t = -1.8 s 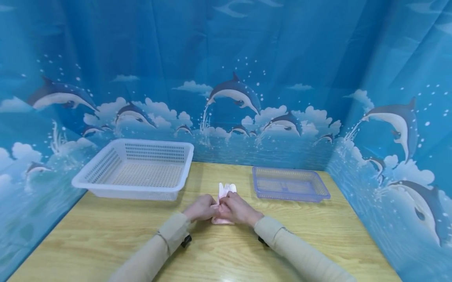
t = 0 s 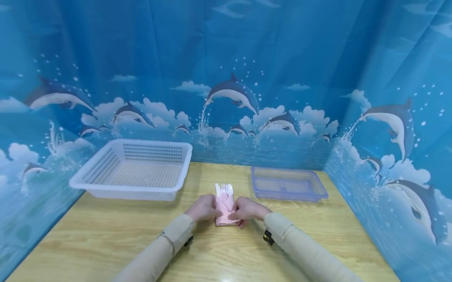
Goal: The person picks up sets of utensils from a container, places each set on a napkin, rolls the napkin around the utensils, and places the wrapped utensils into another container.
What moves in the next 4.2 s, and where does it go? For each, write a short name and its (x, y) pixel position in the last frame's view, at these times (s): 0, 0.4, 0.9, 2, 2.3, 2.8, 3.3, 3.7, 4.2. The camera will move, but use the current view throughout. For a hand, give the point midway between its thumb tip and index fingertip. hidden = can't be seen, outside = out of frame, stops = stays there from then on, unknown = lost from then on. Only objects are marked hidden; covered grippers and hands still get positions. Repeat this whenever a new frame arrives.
white utensils wrapped in pink napkin: (225, 206) (227, 204) (225, 202) (219, 188) (218, 187) (220, 190) stops
left hand: (219, 213) (221, 205) (225, 211) (226, 196) (225, 196) (225, 200) (226, 203) (224, 201) (224, 200)
right hand: (231, 219) (232, 219) (231, 220) (224, 208) stops

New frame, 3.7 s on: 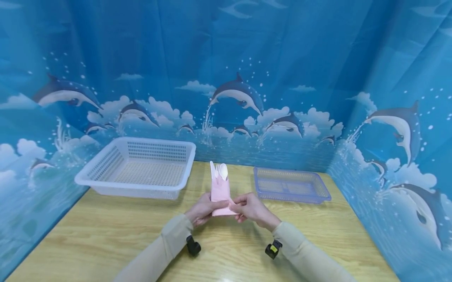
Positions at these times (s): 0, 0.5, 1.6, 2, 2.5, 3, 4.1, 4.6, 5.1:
left hand: (227, 201) (227, 199) (226, 200) (225, 198) (225, 195) (225, 190) (230, 193) stops

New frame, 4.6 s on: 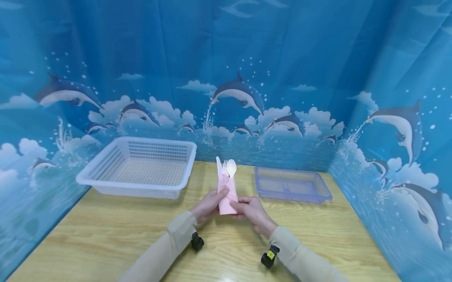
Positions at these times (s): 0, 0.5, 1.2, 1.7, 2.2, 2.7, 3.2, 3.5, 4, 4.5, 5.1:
white utensils wrapped in pink napkin: (227, 188) (228, 188) (233, 189) (251, 181) (255, 177) (234, 169) (212, 167) (204, 166) (200, 159) (175, 152) (171, 163)
left hand: (231, 193) (233, 194) (232, 196) (229, 196) (226, 195) (215, 192) (203, 184) (205, 180) (200, 172) (176, 164) (165, 175)
right hand: (230, 203) (231, 203) (238, 201) (253, 194) (258, 190) (237, 182) (215, 181) (207, 179) (208, 171) (223, 173) (226, 181)

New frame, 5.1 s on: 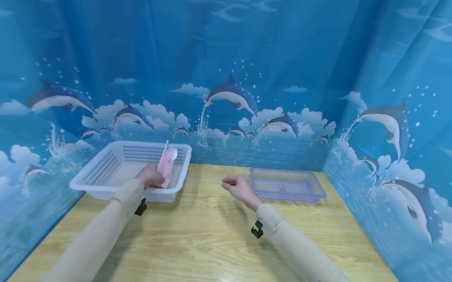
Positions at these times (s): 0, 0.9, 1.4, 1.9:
white utensils wrapped in pink napkin: (166, 166) hidden hidden (172, 179)

